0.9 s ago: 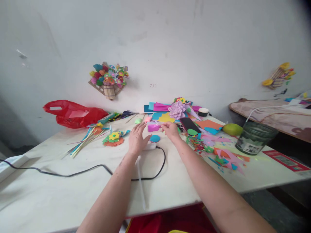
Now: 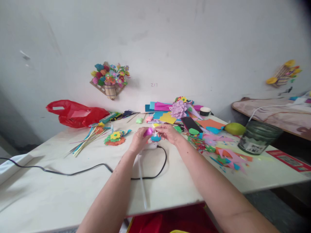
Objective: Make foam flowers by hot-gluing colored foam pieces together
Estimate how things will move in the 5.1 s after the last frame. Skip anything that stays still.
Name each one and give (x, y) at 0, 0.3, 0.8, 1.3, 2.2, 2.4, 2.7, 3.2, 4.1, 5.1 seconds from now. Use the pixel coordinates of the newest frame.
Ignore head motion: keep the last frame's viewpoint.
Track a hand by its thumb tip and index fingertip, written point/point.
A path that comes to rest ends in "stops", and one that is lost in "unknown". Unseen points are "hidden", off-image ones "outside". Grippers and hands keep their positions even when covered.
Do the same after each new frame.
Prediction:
left hand: (152, 134)/(151, 130) (152, 134)/(149, 124) (153, 136)/(151, 125) (152, 137)/(151, 126) (153, 139)/(153, 127) (153, 139)/(154, 127) (153, 140)/(153, 128) (154, 137)/(152, 130) (154, 138)/(152, 134) (154, 138)/(151, 134)

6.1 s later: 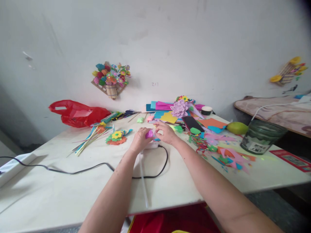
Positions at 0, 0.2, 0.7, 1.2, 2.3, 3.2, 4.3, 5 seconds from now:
magenta foam piece: (150, 134) (147, 133) (146, 132) (146, 132) (150, 135) (164, 131) (163, 132) (162, 133)
left hand: (153, 137)/(153, 130) (152, 137)/(151, 130) (151, 135)/(149, 130) (151, 135)/(149, 129) (154, 138)/(154, 128) (145, 130)/(142, 125) stops
right hand: (156, 133)/(155, 134) (161, 125)/(161, 126) (161, 125)/(160, 126) (160, 126)/(161, 127) (158, 134)/(156, 134) (173, 126)/(173, 129) (162, 132)/(161, 133) (161, 131)/(162, 134)

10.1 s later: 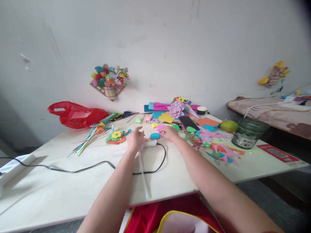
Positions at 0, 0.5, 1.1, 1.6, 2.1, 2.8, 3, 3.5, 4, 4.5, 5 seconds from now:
blue foam flower cutout: (155, 136) (155, 136) (155, 136) (155, 136) (155, 136) (155, 136) (155, 136) (155, 136) (153, 136) (153, 135) (149, 126)
left hand: (143, 132)/(142, 127) (144, 132)/(143, 128) (144, 132)/(143, 128) (141, 130)/(141, 126) (141, 131)/(141, 126) (143, 131)/(143, 127) (143, 132)/(143, 127) (143, 132)/(144, 127) (144, 132)/(145, 128) (144, 132)/(145, 128) (146, 127)/(148, 131)
right hand: (160, 134)/(159, 132) (156, 139)/(156, 136) (154, 139)/(155, 137) (153, 138)/(155, 137) (154, 138)/(155, 136) (155, 136)/(156, 138) (155, 137)/(156, 138) (157, 134)/(157, 135) (155, 137)/(155, 136) (157, 134)/(156, 135) (154, 127)/(151, 127)

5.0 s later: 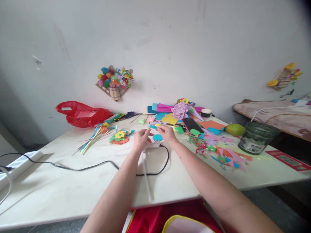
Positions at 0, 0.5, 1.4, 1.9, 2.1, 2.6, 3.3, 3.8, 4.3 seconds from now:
blue foam flower cutout: (153, 127) (150, 130) (138, 124) (134, 124) (134, 125) (143, 130) (145, 132) stops
white hot glue gun: hidden hidden (145, 145) (145, 143) (151, 136) (165, 122) (161, 127) stops
left hand: (150, 128)/(152, 132) (151, 130)/(150, 132) (139, 125)/(139, 127) (136, 125)/(136, 126) (135, 125)/(135, 127) (144, 131)/(142, 132) (146, 133)/(144, 135) stops
right hand: (158, 128)/(155, 128) (156, 129)/(154, 128) (153, 147)/(148, 140) (153, 147)/(149, 140) (156, 140)/(154, 134) (161, 128)/(162, 129) (158, 133)/(161, 136) stops

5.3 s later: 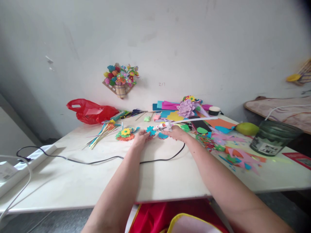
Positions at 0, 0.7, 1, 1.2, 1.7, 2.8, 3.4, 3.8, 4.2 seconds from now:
blue foam flower cutout: (151, 131) (151, 130) (151, 130) (151, 130) (151, 131) (150, 130) (149, 128) (141, 124) (139, 123)
white hot glue gun: (165, 126) (165, 126) (165, 126) (165, 125) (165, 126) (165, 126) (165, 124) (161, 129) (151, 139)
left hand: (151, 132)/(150, 132) (152, 132)/(150, 132) (151, 132)/(150, 132) (151, 132)/(150, 133) (151, 132)/(150, 132) (150, 131)/(149, 132) (148, 130)/(147, 131) (142, 127)/(140, 128) (140, 126)/(138, 126)
right hand: (162, 132)/(165, 134) (162, 132)/(164, 133) (162, 133)/(165, 134) (162, 132)/(165, 134) (162, 133)/(165, 134) (163, 132)/(164, 133) (162, 130)/(164, 132) (162, 134)/(163, 128) (157, 142)/(154, 137)

